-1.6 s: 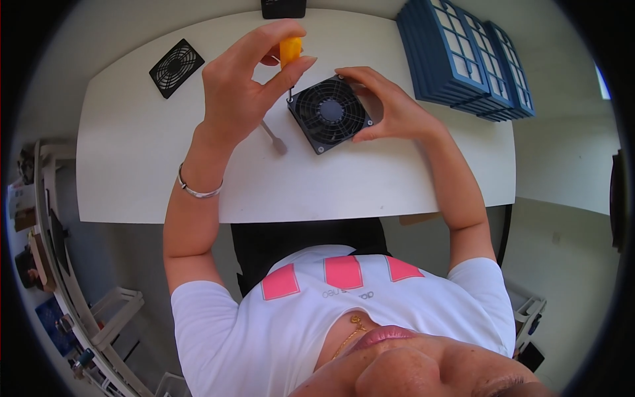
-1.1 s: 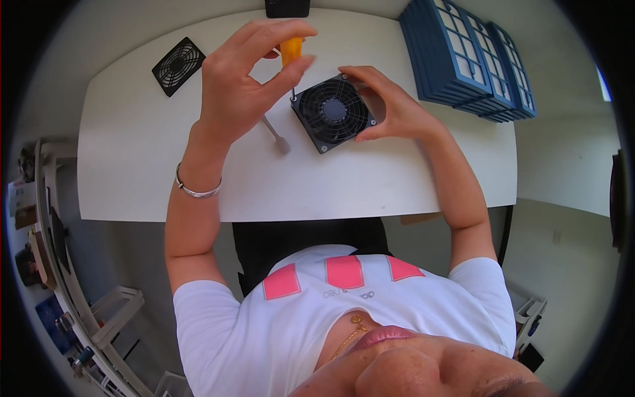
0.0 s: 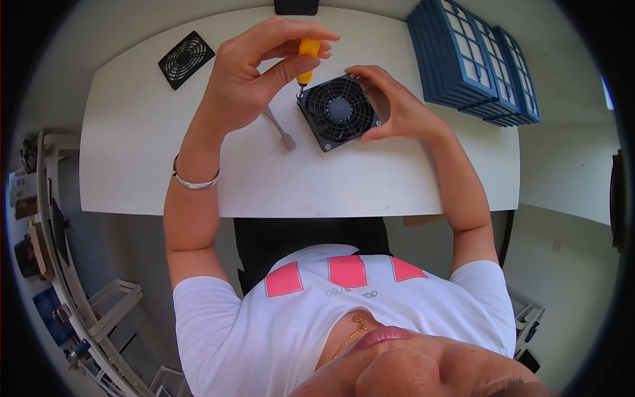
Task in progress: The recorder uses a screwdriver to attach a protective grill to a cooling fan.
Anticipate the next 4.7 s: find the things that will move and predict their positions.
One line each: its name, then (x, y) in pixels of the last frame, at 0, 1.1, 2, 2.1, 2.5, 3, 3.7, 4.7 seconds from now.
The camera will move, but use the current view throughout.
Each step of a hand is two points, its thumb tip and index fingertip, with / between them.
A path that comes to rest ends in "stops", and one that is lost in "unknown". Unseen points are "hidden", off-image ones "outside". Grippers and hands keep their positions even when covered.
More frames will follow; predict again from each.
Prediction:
yellow-handled screwdriver: (307, 65) (299, 55) (311, 57) (322, 62) (327, 74) (326, 76) stops
black cooling fan with wire grill: (339, 109) (340, 110) (328, 136) (327, 135) (324, 137) (321, 137) stops
left hand: (312, 59)/(329, 39) (313, 56)/(316, 27) (314, 60)/(307, 26) (326, 66)/(321, 33) (331, 81)/(329, 51) unknown
right hand: (361, 140)/(349, 71) (363, 140)/(350, 72) (358, 159)/(334, 92) (357, 159)/(336, 90) (351, 161)/(332, 90) (350, 159)/(329, 92) (349, 158)/(328, 90) (352, 161)/(328, 96)

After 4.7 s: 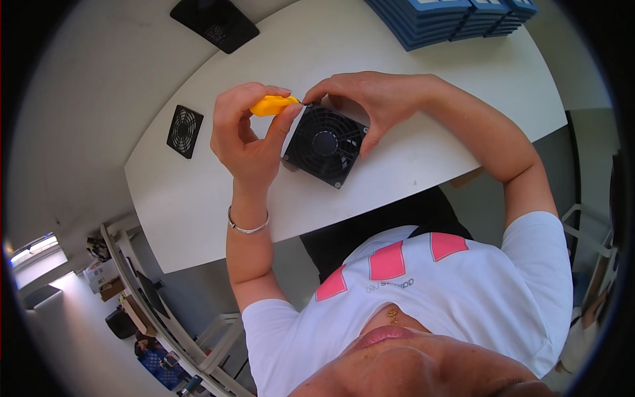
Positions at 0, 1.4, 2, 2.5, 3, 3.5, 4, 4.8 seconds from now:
yellow-handled screwdriver: (277, 103) (288, 84) (288, 85) (279, 76) (284, 79) (282, 83) (278, 79) (312, 77)
left hand: (295, 105)/(259, 88) (301, 85)/(290, 63) (299, 88)/(300, 43) (300, 70)/(279, 37) (309, 85)/(297, 57) (300, 86)/(297, 56) (277, 57)/(263, 47) (314, 78)/(306, 54)

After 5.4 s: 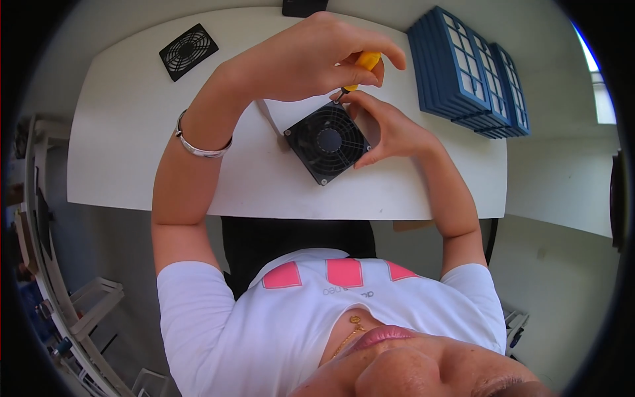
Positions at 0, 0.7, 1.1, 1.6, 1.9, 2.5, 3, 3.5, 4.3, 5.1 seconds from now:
yellow-handled screwdriver: (359, 71) (378, 76) (366, 72) (350, 68) (370, 72) (363, 72) (364, 72) (364, 69) (357, 68) (373, 75)
left hand: (369, 71)/(393, 61) (384, 82)/(392, 64) (379, 66)/(393, 43) (376, 50)/(350, 39) (381, 70)/(373, 56) (381, 66)/(391, 50) (382, 60)/(381, 48) (381, 61)/(380, 51) (381, 55)/(380, 38) (394, 84)/(390, 60)
right hand: (357, 165)/(338, 99) (352, 156)/(344, 104) (349, 153)/(345, 112) (349, 150)/(346, 116) stops

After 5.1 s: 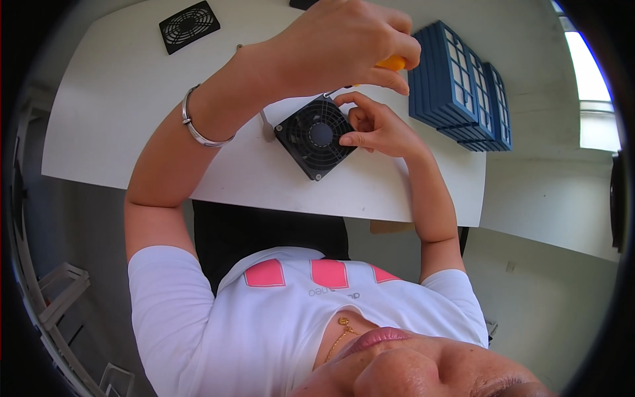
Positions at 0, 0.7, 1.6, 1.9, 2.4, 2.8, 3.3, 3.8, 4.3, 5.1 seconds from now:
yellow-handled screwdriver: (377, 71) (354, 74) (365, 75) (335, 53) (340, 58) (341, 67) (322, 54) (329, 67) (342, 61) (329, 62)
left hand: (396, 83)/(395, 61) (400, 74)/(408, 68) (402, 42)/(403, 69) (370, 10)/(369, 24) (373, 35)/(370, 50) (375, 58)/(353, 42) (345, 43)/(325, 27) (347, 74)/(332, 56) (347, 59)/(353, 44) (355, 38)/(337, 29)
right hand: (337, 142)/(335, 110) (337, 143)/(334, 110) (331, 144)/(322, 100) (330, 145)/(316, 92) stops

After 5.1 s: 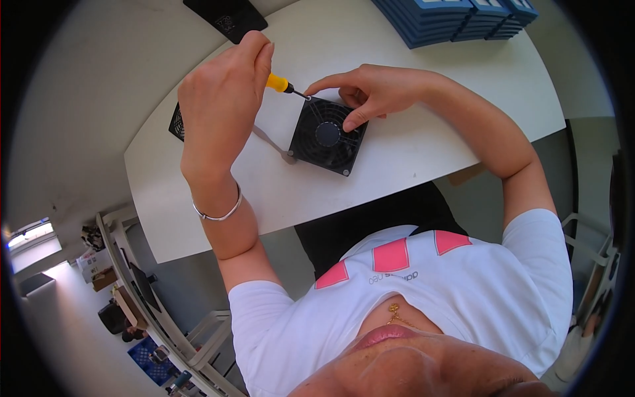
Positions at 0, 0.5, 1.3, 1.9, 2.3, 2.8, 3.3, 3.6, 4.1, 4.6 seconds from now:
left hand: (269, 48)/(256, 52) (270, 70)/(269, 54) (270, 54)/(254, 61) (276, 62)/(282, 52) (270, 52)/(255, 57) (276, 59)/(271, 57) (284, 64)/(283, 51) (290, 53)/(263, 62) (279, 69)/(265, 71) (279, 59)/(266, 64)

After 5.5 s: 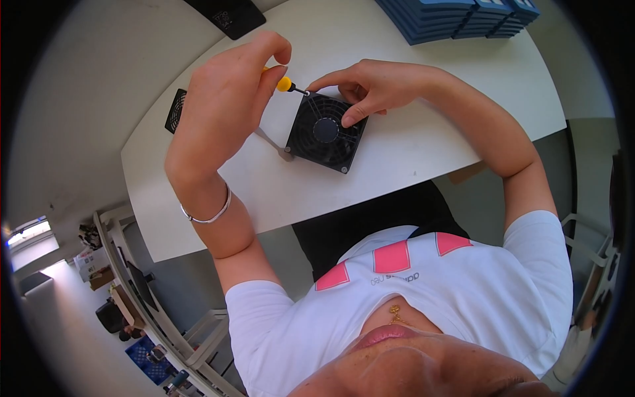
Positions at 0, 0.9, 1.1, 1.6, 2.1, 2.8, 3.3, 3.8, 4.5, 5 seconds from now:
yellow-handled screwdriver: (281, 82) (274, 71) (274, 80) (260, 79) (270, 73) (284, 91) (273, 78) (275, 74) (280, 77) (252, 83)
left hand: (281, 59)/(279, 55) (255, 32)/(276, 23) (256, 47)/(282, 41) (212, 55)/(241, 53) (231, 52)/(265, 50) (260, 60)/(272, 98) (233, 47)/(254, 73) (246, 42)/(254, 78) (251, 40)/(263, 79) (215, 54)/(230, 93)

